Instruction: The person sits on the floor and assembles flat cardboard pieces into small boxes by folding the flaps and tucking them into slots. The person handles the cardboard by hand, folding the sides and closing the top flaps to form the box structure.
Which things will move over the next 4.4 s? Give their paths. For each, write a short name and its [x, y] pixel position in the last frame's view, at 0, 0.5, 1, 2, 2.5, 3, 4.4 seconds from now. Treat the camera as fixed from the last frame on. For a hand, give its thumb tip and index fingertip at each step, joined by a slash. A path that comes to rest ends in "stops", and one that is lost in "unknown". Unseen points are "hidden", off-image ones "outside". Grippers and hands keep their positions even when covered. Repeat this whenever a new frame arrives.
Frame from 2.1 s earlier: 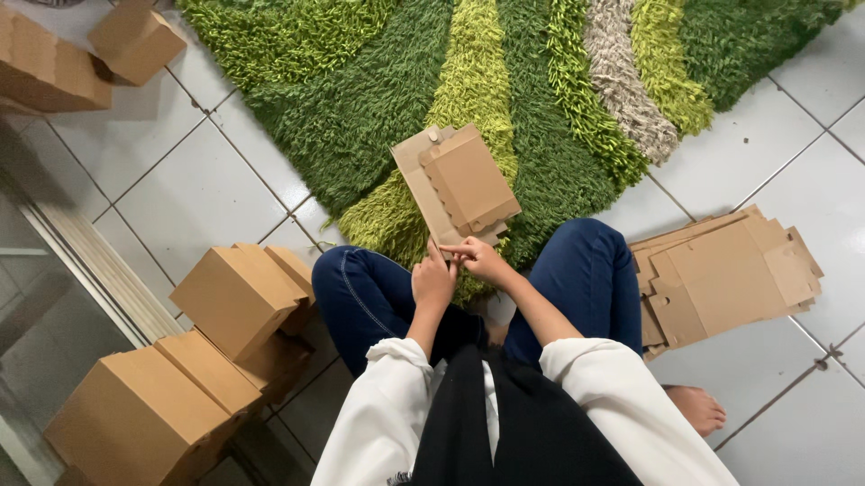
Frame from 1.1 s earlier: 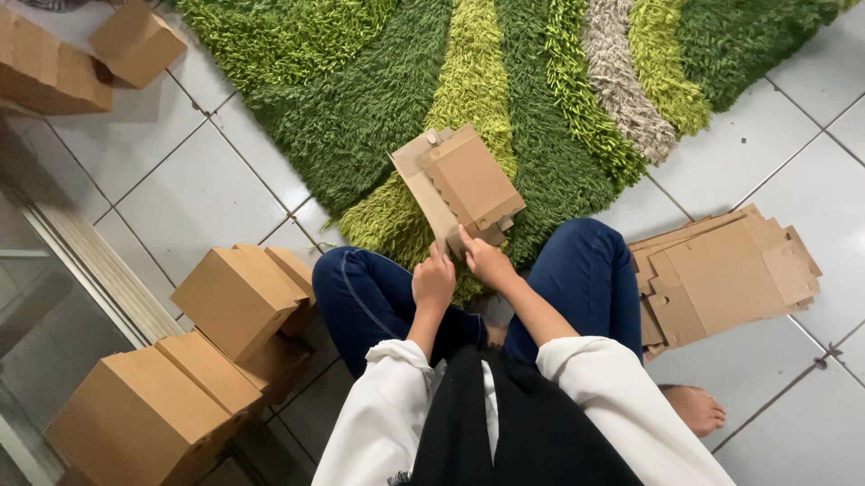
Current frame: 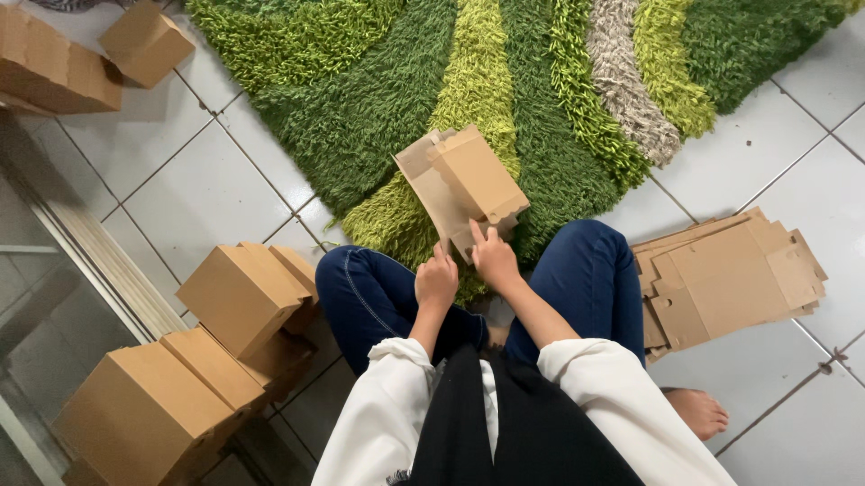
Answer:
brown cardboard box blank with scalloped flap: [462, 188] [486, 176] [486, 175] [495, 180] [486, 182] [482, 188] [478, 182]
left hand: [448, 257]/[439, 243] [450, 258]/[440, 244] [450, 260]/[440, 245] [445, 242]/[439, 228] [441, 239]/[429, 232] [438, 243]/[435, 236] [471, 253]/[474, 228]
right hand: [477, 249]/[470, 220] [521, 210]/[543, 192] [520, 193]/[528, 195] [514, 201]/[523, 196] [513, 194]/[521, 193] [529, 186]/[524, 186] [505, 218]/[536, 184]

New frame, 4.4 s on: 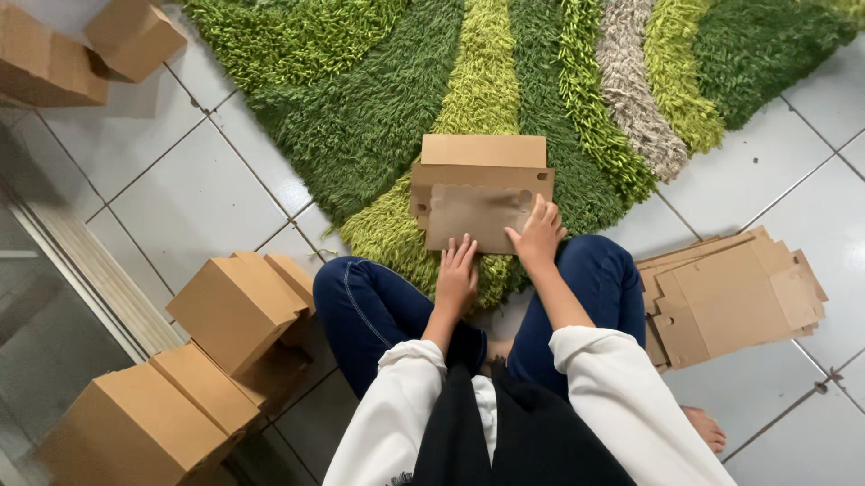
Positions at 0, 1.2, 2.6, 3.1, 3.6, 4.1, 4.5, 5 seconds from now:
brown cardboard box blank with scalloped flap: [481, 193] [479, 176] [474, 177] [472, 191] [471, 191] [470, 178] stops
left hand: [472, 266]/[477, 240] [485, 263]/[478, 230] [462, 220]/[457, 191] [457, 244]/[453, 210] [417, 257]/[422, 253] [429, 280]/[431, 274] [431, 264]/[426, 268] [376, 202]/[385, 196]
right hand: [508, 230]/[541, 196] [469, 205]/[468, 176] [480, 221]/[483, 192] [483, 258]/[484, 227] [484, 259]/[484, 229] [398, 320]/[390, 307] outside [397, 456]/[364, 465]

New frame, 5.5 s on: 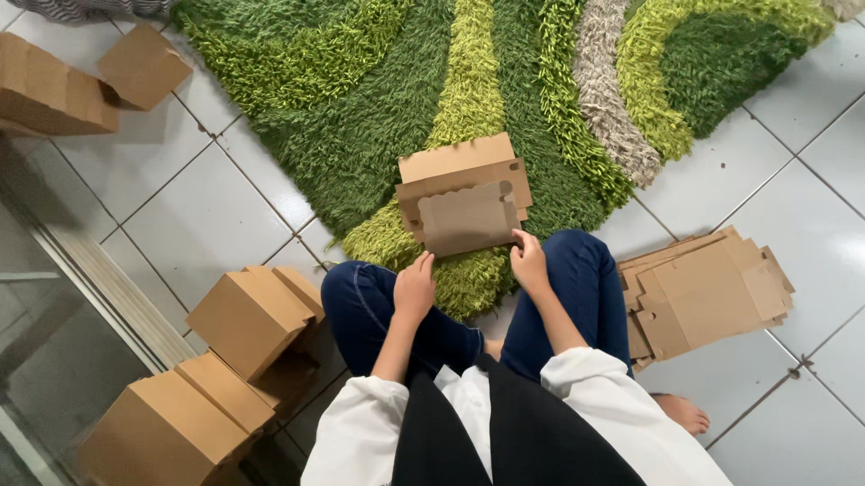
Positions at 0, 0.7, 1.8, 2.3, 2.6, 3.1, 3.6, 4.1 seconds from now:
right hand: [515, 248]/[513, 229] [508, 251]/[504, 215] [505, 246]/[492, 206] [504, 240]/[493, 201] [502, 240]/[493, 200] [501, 231]/[490, 192] [500, 251]/[493, 211] [501, 267]/[495, 234]

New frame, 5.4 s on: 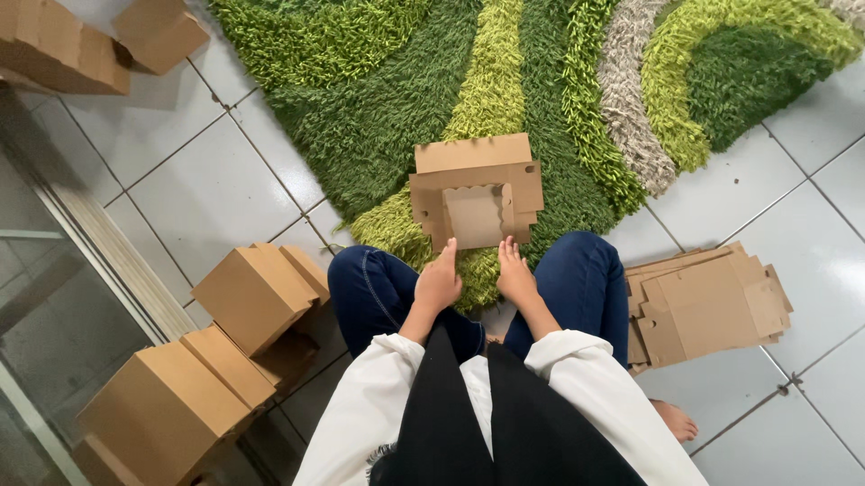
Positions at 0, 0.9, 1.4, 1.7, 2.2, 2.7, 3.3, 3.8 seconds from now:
right hand: [506, 278]/[503, 242] [500, 274]/[502, 244] [502, 274]/[503, 245] [502, 274]/[503, 245] [501, 274]/[502, 245] [502, 274]/[502, 246] [475, 287]/[455, 254] [458, 250]/[442, 226]

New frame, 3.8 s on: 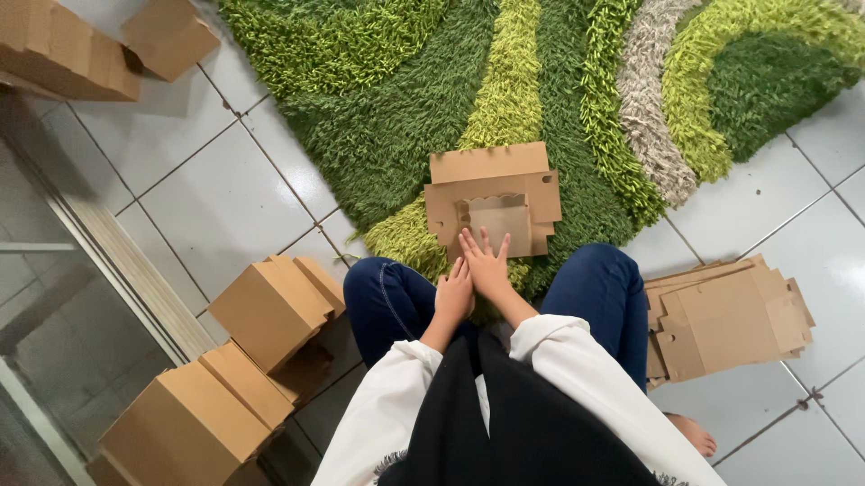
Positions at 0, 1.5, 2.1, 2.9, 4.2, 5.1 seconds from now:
left hand: [469, 294]/[473, 265] [470, 292]/[469, 264] [470, 299]/[472, 275] [471, 300]/[471, 287] [465, 287]/[469, 253] [463, 257]/[463, 226]
right hand: [473, 260]/[458, 235] [470, 261]/[461, 235] [480, 284]/[468, 265] [494, 305]/[473, 272] [520, 273]/[519, 234] [532, 237]/[511, 211]

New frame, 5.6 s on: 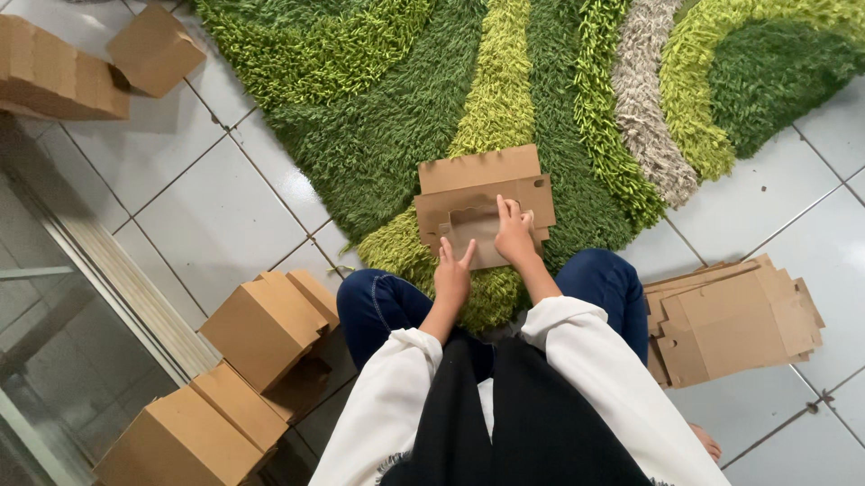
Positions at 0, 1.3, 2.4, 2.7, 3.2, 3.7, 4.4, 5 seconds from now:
left hand: [461, 272]/[473, 240] [442, 265]/[439, 232] [456, 275]/[440, 228] [456, 274]/[440, 228] [456, 274]/[440, 228] [456, 275]/[447, 229] stops
right hand: [507, 237]/[499, 197] [513, 251]/[501, 223] [523, 218]/[520, 221] [520, 217]/[521, 221] [504, 243]/[488, 221] [456, 275]/[453, 233] [519, 261]/[517, 218] [512, 259]/[509, 219]

